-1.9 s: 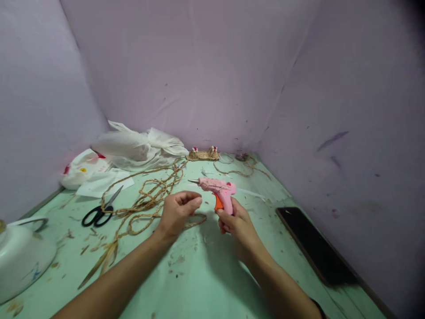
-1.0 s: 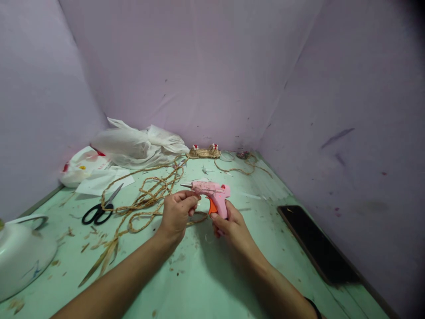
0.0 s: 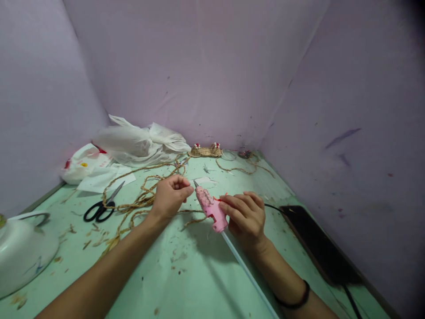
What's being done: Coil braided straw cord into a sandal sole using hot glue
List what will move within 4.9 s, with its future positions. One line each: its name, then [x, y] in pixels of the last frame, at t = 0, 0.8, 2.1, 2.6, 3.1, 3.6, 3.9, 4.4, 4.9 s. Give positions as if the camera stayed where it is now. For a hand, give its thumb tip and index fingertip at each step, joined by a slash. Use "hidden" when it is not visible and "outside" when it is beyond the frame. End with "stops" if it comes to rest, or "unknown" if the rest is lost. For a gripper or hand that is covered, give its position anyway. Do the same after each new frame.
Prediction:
pink hot glue gun: [212, 210] [210, 215] [210, 215] [221, 200] [240, 179] [234, 188] [230, 191] [234, 193] [238, 194]
long braided straw cord: [147, 198] [147, 198] [147, 198] [147, 198] [147, 198] [154, 199] [160, 197] [163, 199] [177, 204]
left hand: [195, 187]/[191, 191] [187, 195]/[196, 198] [202, 200]/[204, 206] [202, 200]/[195, 208] [191, 221]/[188, 219] [191, 220]/[189, 218] [193, 219]/[196, 225] [193, 215]/[195, 216] [199, 230]/[203, 233]
right hand: [229, 209]/[218, 208] [224, 211]/[214, 212] [223, 213]/[215, 212] [233, 201]/[227, 197] [236, 190]/[238, 190] [228, 201]/[230, 198] [216, 211]/[220, 205] [218, 216]/[224, 210] [225, 212]/[229, 208]

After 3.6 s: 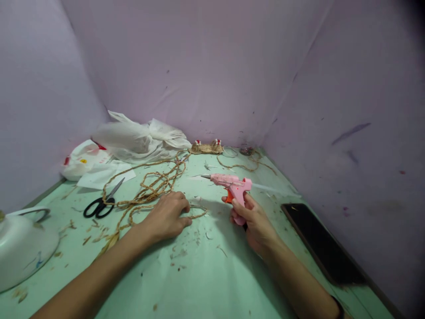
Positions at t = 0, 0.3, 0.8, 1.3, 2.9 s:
pink hot glue gun: [234, 185] [230, 188] [234, 190] [239, 191] [283, 188]
long braided straw cord: [151, 196] [156, 194] [159, 196] [173, 201] [186, 180]
left hand: [190, 217]/[189, 215] [193, 216]/[195, 222] [192, 212]/[195, 213] [198, 227]/[202, 230] [196, 219]/[199, 226]
right hand: [228, 198]/[231, 195] [215, 208]/[220, 202] [218, 213]/[224, 207] [225, 210]/[229, 205] [252, 200]/[251, 199]

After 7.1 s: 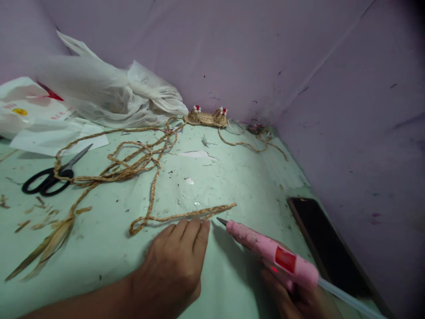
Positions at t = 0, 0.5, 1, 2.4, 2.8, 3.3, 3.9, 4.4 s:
pink hot glue gun: hidden [279, 251] hidden [251, 176] stops
long braided straw cord: [150, 209] [149, 208] [150, 210] [150, 205] [151, 206] [159, 186] [159, 175] [152, 179]
left hand: [191, 246]/[208, 223] [189, 250]/[205, 221] [189, 253]/[206, 222] [188, 242]/[206, 220] [191, 235]/[207, 221] [193, 213]/[204, 209] [189, 196]/[177, 210] [182, 201]/[174, 214]

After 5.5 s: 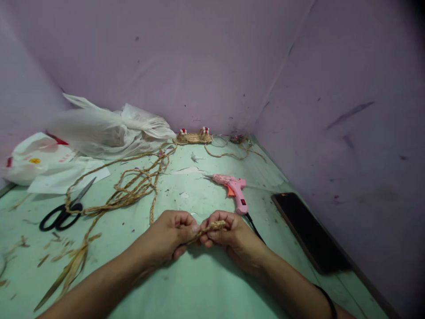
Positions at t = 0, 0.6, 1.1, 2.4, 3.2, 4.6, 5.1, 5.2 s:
left hand: [206, 226]/[196, 236] [201, 229]/[195, 236] [196, 232]/[186, 242] [175, 231]/[186, 233] [190, 236]/[199, 234] [186, 235]/[197, 226] [182, 231]/[191, 229] [181, 230]/[191, 228]

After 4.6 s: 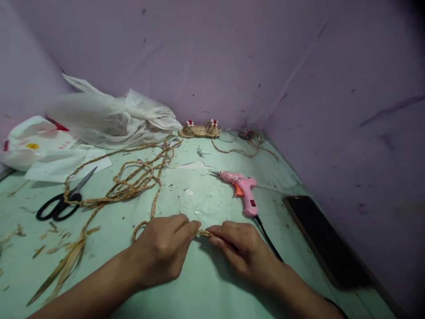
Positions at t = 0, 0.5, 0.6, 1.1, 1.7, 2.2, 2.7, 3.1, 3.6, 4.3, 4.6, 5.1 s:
left hand: [190, 235]/[202, 227] [185, 230]/[195, 229] [185, 229]/[195, 228] [179, 234]/[191, 237] [191, 245]/[189, 257] [190, 245]/[192, 246] [191, 244]/[198, 238] [190, 242]/[196, 240] [191, 244]/[197, 243] [188, 243]/[192, 248] [186, 240]/[191, 244] [186, 237]/[191, 244]
right hand: [212, 240]/[204, 239] [219, 238]/[214, 221] [222, 235]/[215, 221] [227, 236]/[221, 237] [201, 247]/[199, 238] [210, 245]/[207, 248] [209, 244]/[206, 248] [211, 245]/[204, 246] [210, 245]/[203, 247] [209, 248]/[204, 247] [219, 244]/[213, 238] [219, 241]/[214, 241]

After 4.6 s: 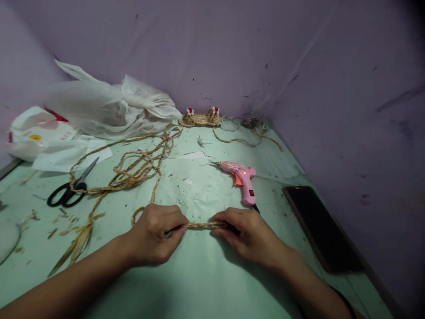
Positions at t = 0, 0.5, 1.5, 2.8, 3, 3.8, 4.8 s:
pink hot glue gun: [242, 174] [242, 174] [242, 174] [242, 174] [242, 174] [237, 174] [242, 217]
long braided straw cord: [153, 197] [154, 194] [154, 195] [149, 198] [153, 191] [151, 193] [155, 186]
left hand: [185, 226]/[189, 230] [185, 223]/[190, 230] [178, 221]/[177, 233] [183, 211]/[185, 218] [181, 206]/[182, 213] [180, 205]/[183, 214] [177, 207]/[177, 217]
right hand: [216, 230]/[211, 225] [217, 228]/[211, 228] [223, 222]/[226, 230] [215, 212]/[213, 215] [214, 212]/[214, 213] [245, 188]/[242, 193] [245, 246]/[239, 229]

